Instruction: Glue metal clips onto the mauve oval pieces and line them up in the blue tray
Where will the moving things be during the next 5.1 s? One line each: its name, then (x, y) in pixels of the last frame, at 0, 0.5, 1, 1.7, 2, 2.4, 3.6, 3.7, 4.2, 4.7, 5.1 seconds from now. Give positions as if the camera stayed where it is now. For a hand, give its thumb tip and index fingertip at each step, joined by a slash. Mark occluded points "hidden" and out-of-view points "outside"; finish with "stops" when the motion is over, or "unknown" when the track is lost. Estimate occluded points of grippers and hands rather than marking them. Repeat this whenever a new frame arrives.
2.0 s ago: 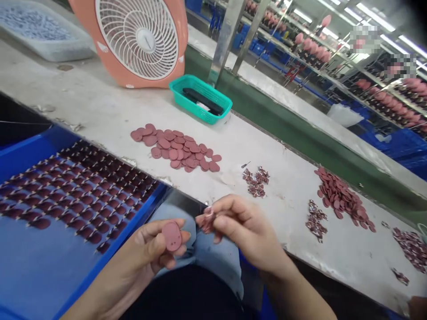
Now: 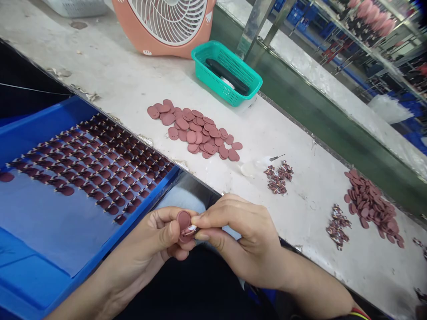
mauve oval piece: (185, 225) (184, 238) (180, 241) (180, 227) (176, 226) (171, 227) (152, 197) (143, 197) (39, 215) (59, 201) (63, 200)
small metal clip: (190, 230) (190, 255) (185, 266) (182, 240) (177, 238) (170, 237) (136, 209) (125, 209) (24, 218) (48, 205) (51, 200)
left hand: (182, 218)/(190, 227) (182, 246)/(196, 228) (175, 253)/(190, 231) (178, 229)/(186, 237) (175, 226)/(188, 229) (179, 228)/(184, 231) (144, 216)/(142, 212) (145, 214)/(141, 214) (73, 200)/(66, 204) (70, 198)/(61, 203) (77, 196)/(69, 200)
right hand: (200, 232)/(196, 231) (202, 251)/(190, 255) (196, 262)/(182, 262) (192, 242)/(185, 242) (187, 239)/(184, 241) (178, 241)/(171, 241) (158, 213)/(153, 205) (146, 215)/(142, 204) (152, 232)/(148, 225) (182, 216)/(176, 213) (199, 212)/(193, 206)

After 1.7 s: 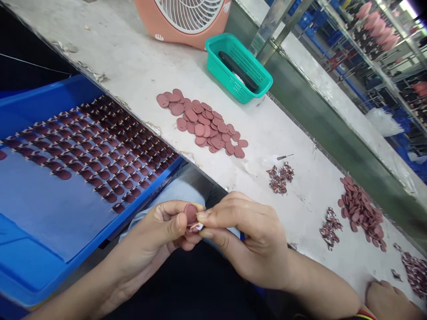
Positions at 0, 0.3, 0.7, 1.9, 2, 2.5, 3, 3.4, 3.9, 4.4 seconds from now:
translucent glue bottle: (266, 163) (266, 163) (266, 163) (266, 163) (266, 163) (266, 163) (266, 163) (266, 163) (266, 163) (270, 174)
mauve oval piece: (191, 216) (187, 214) (181, 215) (163, 184) (153, 184) (36, 196) (55, 184) (60, 183) (69, 180) (69, 180)
small metal clip: (195, 228) (191, 225) (185, 224) (149, 195) (136, 194) (21, 197) (43, 187) (47, 182) (61, 175) (61, 175)
left hand: (191, 216)/(195, 226) (188, 214)/(196, 218) (191, 216)/(193, 220) (154, 202)/(149, 199) (154, 201)/(147, 201) (73, 183)/(64, 187) (67, 182)/(56, 186) (74, 180)/(66, 184) (146, 151)/(144, 138) (191, 166)/(197, 169)
right hand: (205, 230)/(200, 229) (200, 227)/(198, 228) (192, 228)/(187, 226) (166, 201)/(162, 192) (153, 202)/(151, 191) (158, 220)/(154, 213) (186, 207)/(181, 203) (203, 204)/(198, 198) (254, 174)/(295, 163) (261, 175)/(257, 170)

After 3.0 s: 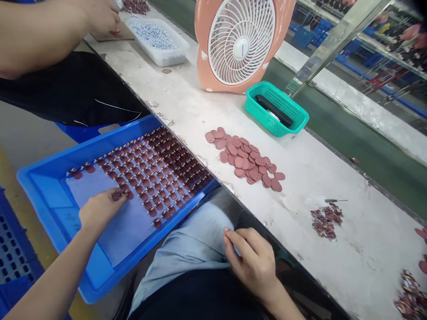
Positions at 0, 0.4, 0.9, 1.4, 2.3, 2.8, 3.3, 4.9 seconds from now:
translucent glue bottle: (304, 204) (304, 204) (304, 204) (321, 216) (269, 227) (331, 281) (317, 282) (322, 280)
mauve oval piece: (123, 194) (127, 194) (133, 193) stops
small metal clip: (116, 196) (120, 192) (130, 189) stops
mauve oval piece: hidden hidden hidden (241, 192) (237, 260) (232, 230) (234, 235) (236, 238)
left hand: (129, 193)/(121, 195) (135, 193)/(128, 194) (195, 176)/(194, 165) (233, 195)/(238, 198) (237, 254)/(243, 256) (230, 230)/(232, 218) (236, 239)/(235, 224) (240, 243)/(236, 225)
right hand: (229, 236)/(226, 231) (245, 235)/(242, 229) (298, 210)/(349, 204) (310, 215)/(302, 207) (262, 238)/(265, 214) (371, 318)/(312, 249) (327, 305)/(301, 256) (323, 296)/(302, 251)

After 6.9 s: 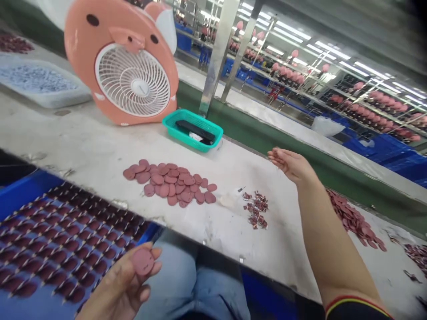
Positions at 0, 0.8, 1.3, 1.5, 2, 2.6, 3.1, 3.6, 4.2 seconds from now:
mauve oval piece: (142, 261) (155, 319) (156, 313) (156, 310) (157, 307) outside (148, 317) outside (140, 314)
small metal clip: (274, 153) (166, 305) (164, 312) (165, 310) (161, 318) outside outside outside (140, 316)
left hand: (140, 257)/(146, 246) (148, 316)/(162, 317) (152, 304)/(169, 302) (154, 299)/(169, 299) (156, 296)/(166, 309) outside (150, 309)/(166, 316) (149, 311)/(164, 314) (134, 305)/(146, 302)
right hand: (274, 149)/(271, 151) outside/(165, 310) (169, 319)/(164, 317) (170, 318)/(166, 313) (168, 318)/outside outside outside outside outside/(141, 307)

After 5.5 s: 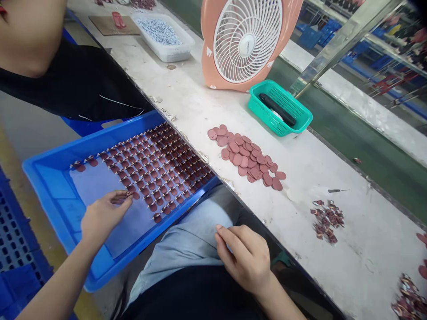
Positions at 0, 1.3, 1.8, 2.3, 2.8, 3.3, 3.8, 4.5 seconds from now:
translucent glue bottle: (306, 194) (304, 196) (292, 221) (282, 221) (344, 296) (335, 288) (337, 291) (342, 289)
mauve oval piece: (127, 196) hidden hidden (155, 199) stops
small metal clip: (119, 198) hidden hidden (151, 194) stops
mauve oval piece: hidden hidden (256, 209) (239, 214) (249, 230) (245, 231) (245, 230) (247, 233)
left hand: (136, 196)/(130, 198) (235, 150)/(221, 145) (269, 214)/(248, 202) (248, 213)/(235, 201) (257, 234)/(250, 216) (249, 232)/(248, 218) (248, 231)/(246, 217) (253, 237)/(248, 221)
right hand: (220, 237)/(216, 230) (292, 198)/(294, 194) (266, 224)/(266, 212) (280, 228)/(276, 209) outside/(318, 260) (330, 304)/(317, 257) (332, 304)/(317, 257) (342, 304)/(326, 258)

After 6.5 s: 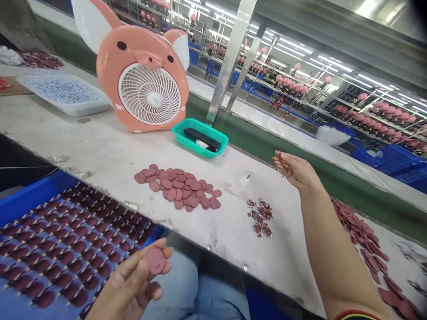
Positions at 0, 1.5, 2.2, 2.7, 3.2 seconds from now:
mauve oval piece: hidden (162, 307) (164, 308) (162, 319) (162, 311)
small metal clip: (280, 163) (170, 303) (169, 319) outside outside
right hand: (275, 152)/(272, 155) (176, 311)/(171, 308) outside outside outside

